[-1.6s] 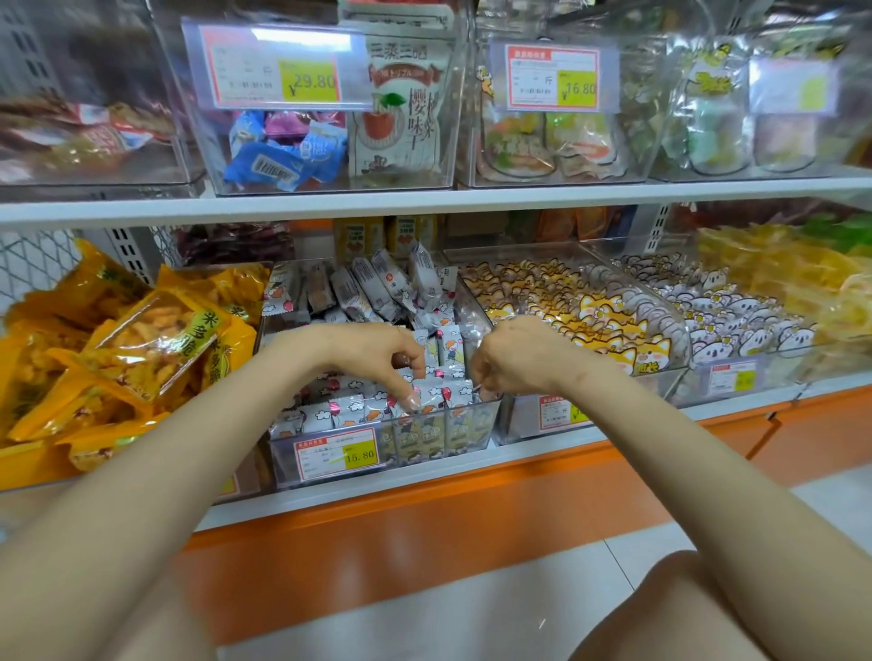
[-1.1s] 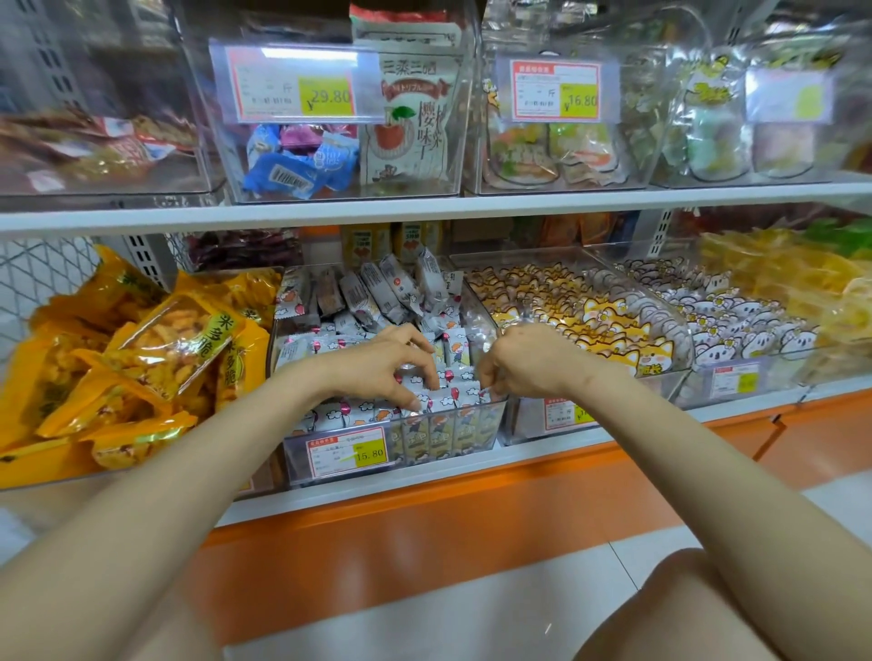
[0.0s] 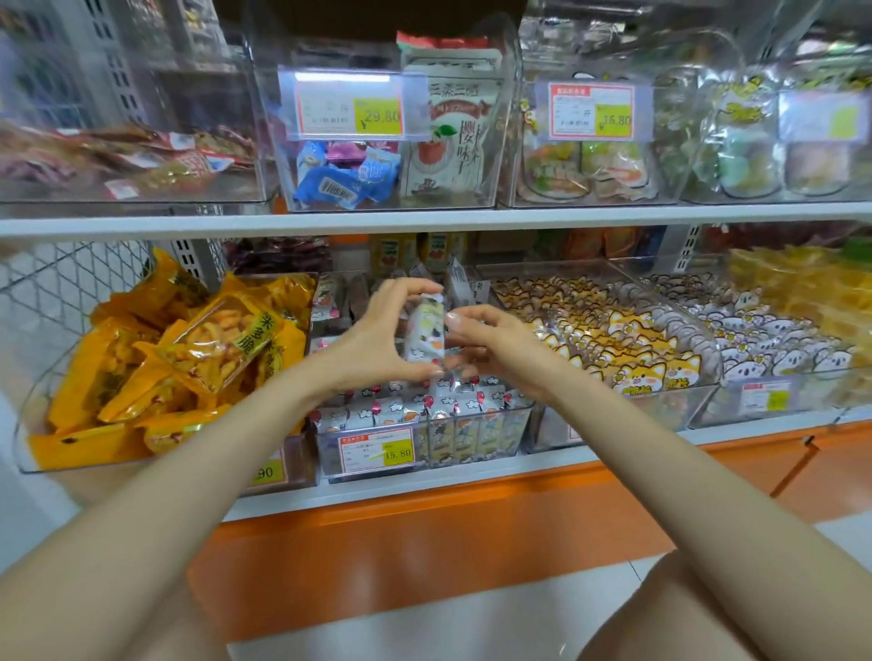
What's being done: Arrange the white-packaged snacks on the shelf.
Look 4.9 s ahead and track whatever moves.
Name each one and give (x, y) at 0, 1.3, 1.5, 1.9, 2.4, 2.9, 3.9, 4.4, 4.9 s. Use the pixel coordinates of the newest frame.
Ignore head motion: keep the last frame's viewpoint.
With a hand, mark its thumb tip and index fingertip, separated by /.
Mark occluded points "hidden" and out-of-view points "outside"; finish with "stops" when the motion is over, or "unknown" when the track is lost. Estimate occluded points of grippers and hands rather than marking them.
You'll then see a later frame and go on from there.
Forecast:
white snack packet: (425, 331) (484, 325) (520, 303) (512, 348) (505, 360) (482, 354) (483, 356) (479, 370) (479, 370)
left hand: (447, 374)/(443, 289) (460, 312)/(465, 300) (468, 358)/(469, 337) (470, 380)/(475, 364) (460, 351)/(465, 355) (451, 358)/(452, 337) (448, 359)/(456, 346) (443, 352)/(455, 354) (455, 361)/(476, 360)
right hand: (442, 324)/(444, 320) (480, 354)/(480, 314) (502, 330)/(515, 261) (503, 352)/(496, 318) (500, 368)/(492, 361) (489, 343)/(472, 328) (479, 361)/(469, 332) (481, 365)/(468, 361) (473, 309)/(483, 300)

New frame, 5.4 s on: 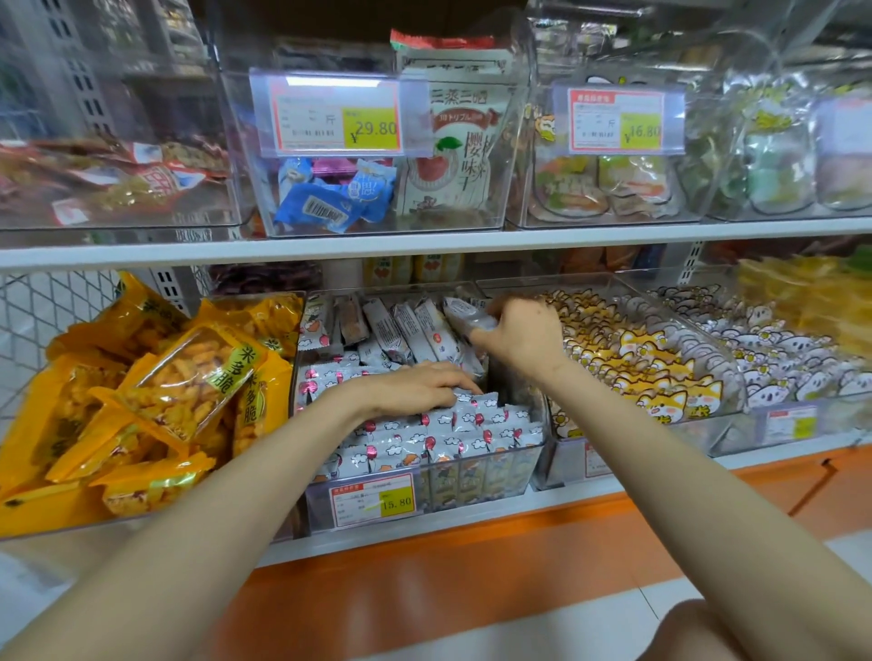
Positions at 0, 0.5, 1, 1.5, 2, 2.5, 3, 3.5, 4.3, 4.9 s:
white snack packet: (469, 318) (514, 327) (520, 334) (508, 319) (537, 318) (515, 363) (505, 364) (508, 389) hidden hidden
white snack packet: hidden hidden hidden hidden hidden hidden hidden hidden (446, 346) (507, 308)
left hand: (454, 397)/(482, 391) (454, 393)/(482, 390) (453, 393)/(483, 390) (453, 394)/(482, 394) (452, 394)/(482, 393) (453, 394)/(481, 393) (476, 392)/(478, 394) (472, 393)/(475, 395) (426, 353)/(431, 351) (442, 365)/(461, 347)
right hand: (467, 325)/(494, 323) (540, 324)/(543, 320) (525, 334)/(523, 295) (526, 327)/(541, 314) (518, 333)/(528, 324) (502, 366)/(511, 349) (500, 360)/(488, 328) (498, 386)/(495, 371) (450, 348)/(478, 352) (516, 334)/(519, 299)

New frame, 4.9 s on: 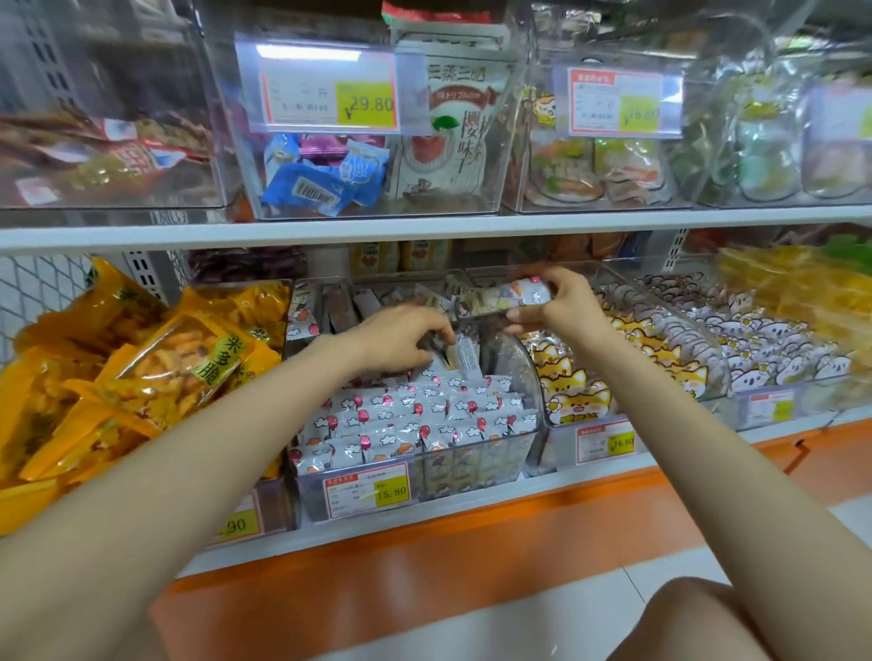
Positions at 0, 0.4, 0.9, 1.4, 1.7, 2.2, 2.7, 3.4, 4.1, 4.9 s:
white snack packet: (500, 296) (539, 305) (531, 307) (514, 317) (510, 324) (497, 331) (491, 353) (486, 357) hidden hidden
white snack packet: (467, 358) (465, 355) (372, 338) (343, 378) (343, 378) (343, 378) (343, 378) (343, 378) (343, 378) (340, 371)
left hand: (435, 354)/(454, 335) (457, 365)/(470, 335) (367, 337)/(352, 314) (420, 335)/(436, 312) (418, 341)/(438, 336) (457, 359)/(471, 346) (468, 350)/(455, 345) (460, 375)/(449, 360) (423, 377)/(417, 368) (364, 357)/(334, 350)
right hand: (509, 322)/(511, 287) (546, 305)/(552, 292) (536, 305)/(553, 282) (516, 314)/(530, 290) (510, 322)/(522, 295) (504, 324)/(496, 296) (484, 355)/(480, 333) (492, 345)/(475, 347) (471, 341)/(451, 330) (492, 355)/(461, 349)

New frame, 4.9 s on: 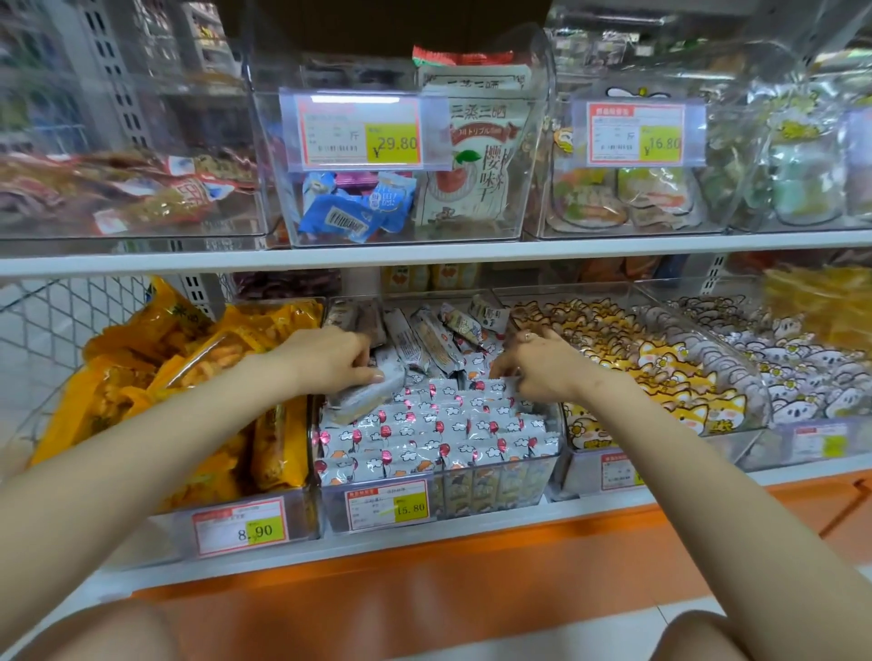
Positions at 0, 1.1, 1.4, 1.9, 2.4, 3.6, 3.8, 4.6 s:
white snack packet: (365, 387) (438, 359) (448, 351) (465, 347) (466, 353) (477, 370) (477, 370) hidden
left hand: (389, 374)/(361, 366) (431, 373)/(436, 348) (446, 353)/(453, 331) (475, 348)/(466, 302) (472, 355)/(460, 349) (470, 410)/(455, 390) (468, 412)/(458, 385) (360, 347)/(346, 315)
right hand: (514, 376)/(484, 368) (500, 385)/(488, 371) (500, 385)/(489, 371) (496, 388)/(486, 372) (497, 376)/(492, 373) (520, 377)/(492, 371) (519, 376)/(490, 369) (488, 334)/(485, 295)

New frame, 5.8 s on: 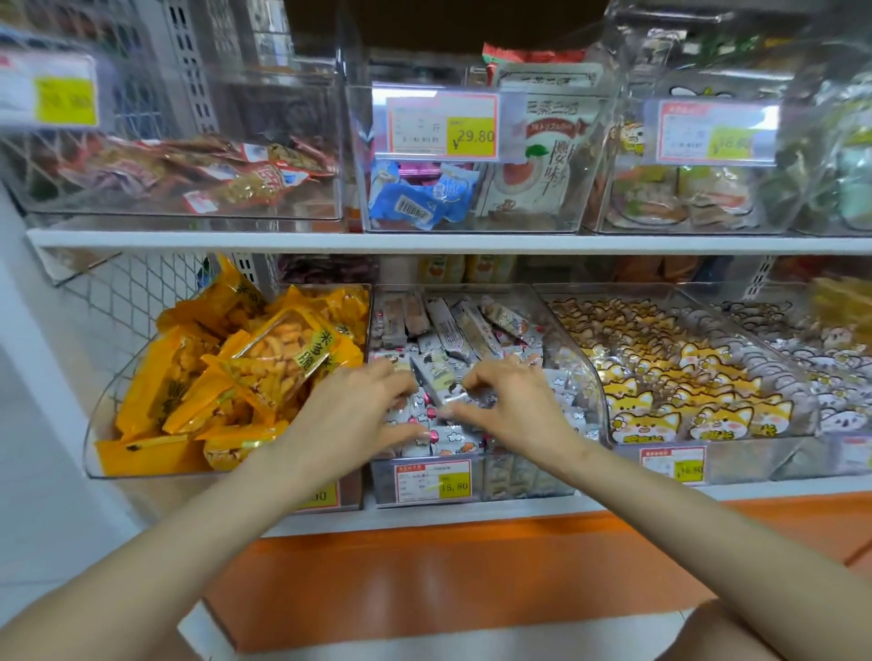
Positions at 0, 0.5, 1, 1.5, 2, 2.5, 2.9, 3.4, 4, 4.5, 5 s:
white snack packet: (437, 377) (420, 383) stops
white snack packet: (505, 319) (505, 319) (512, 315) (466, 326) (517, 353) (515, 358) (511, 354) hidden hidden hidden hidden
white snack packet: hidden hidden hidden hidden hidden hidden hidden (498, 326) (522, 321) (553, 333) (538, 352)
left hand: (438, 422)/(424, 375) (422, 404)/(416, 359) (432, 353)/(434, 326) (438, 330)/(437, 301) (431, 336)/(393, 313) (490, 355)/(504, 340) (482, 351)/(501, 335) (483, 319)/(496, 302) (516, 338)/(526, 299) (466, 341)/(455, 321) (431, 394)/(446, 344)
right hand: (435, 409)/(461, 392) (513, 332)/(520, 316) (534, 310)/(531, 314) (521, 331)/(514, 319) (530, 352)/(513, 338) (523, 368)/(509, 343) (520, 363)/(508, 340) (519, 353)/(507, 316) (533, 312)/(536, 323) (548, 332)/(555, 304) (549, 352)/(534, 343)

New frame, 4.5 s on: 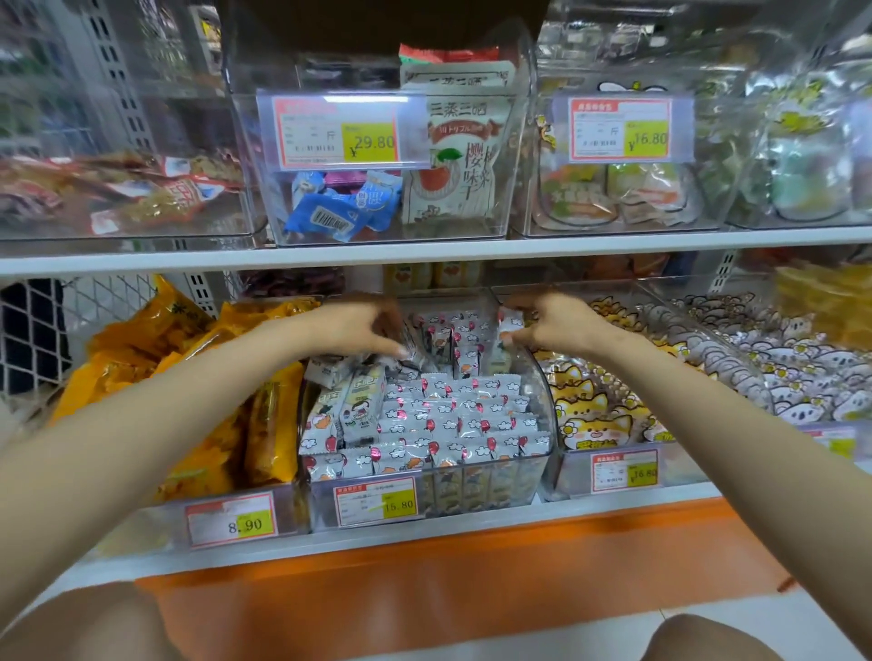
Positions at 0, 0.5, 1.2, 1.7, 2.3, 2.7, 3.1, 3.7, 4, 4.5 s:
white snack packet: (362, 401) (364, 399) (373, 366) (449, 332) (472, 359) (471, 364) hidden hidden hidden hidden
white snack packet: (505, 338) (494, 358) (488, 363) hidden hidden hidden hidden hidden hidden hidden
white snack packet: hidden hidden hidden hidden hidden hidden (410, 348) (416, 341) (454, 330) (483, 344)
left hand: (412, 351)/(403, 330) (374, 409)/(396, 355) (401, 367)/(384, 350) (455, 335)/(445, 308) (473, 367)/(462, 353) (468, 372)/(471, 373) (418, 312)/(419, 296) (417, 357)/(411, 311) (454, 354)/(454, 285) (418, 354)/(417, 322)
right hand: (498, 338)/(507, 308) (505, 357)/(491, 348) (502, 351)/(481, 359) (510, 336)/(480, 334) (502, 329)/(482, 333) (504, 329)/(482, 333) (495, 334)/(478, 338) (486, 340)/(481, 341) (450, 334)/(474, 323) (475, 329)/(483, 315)

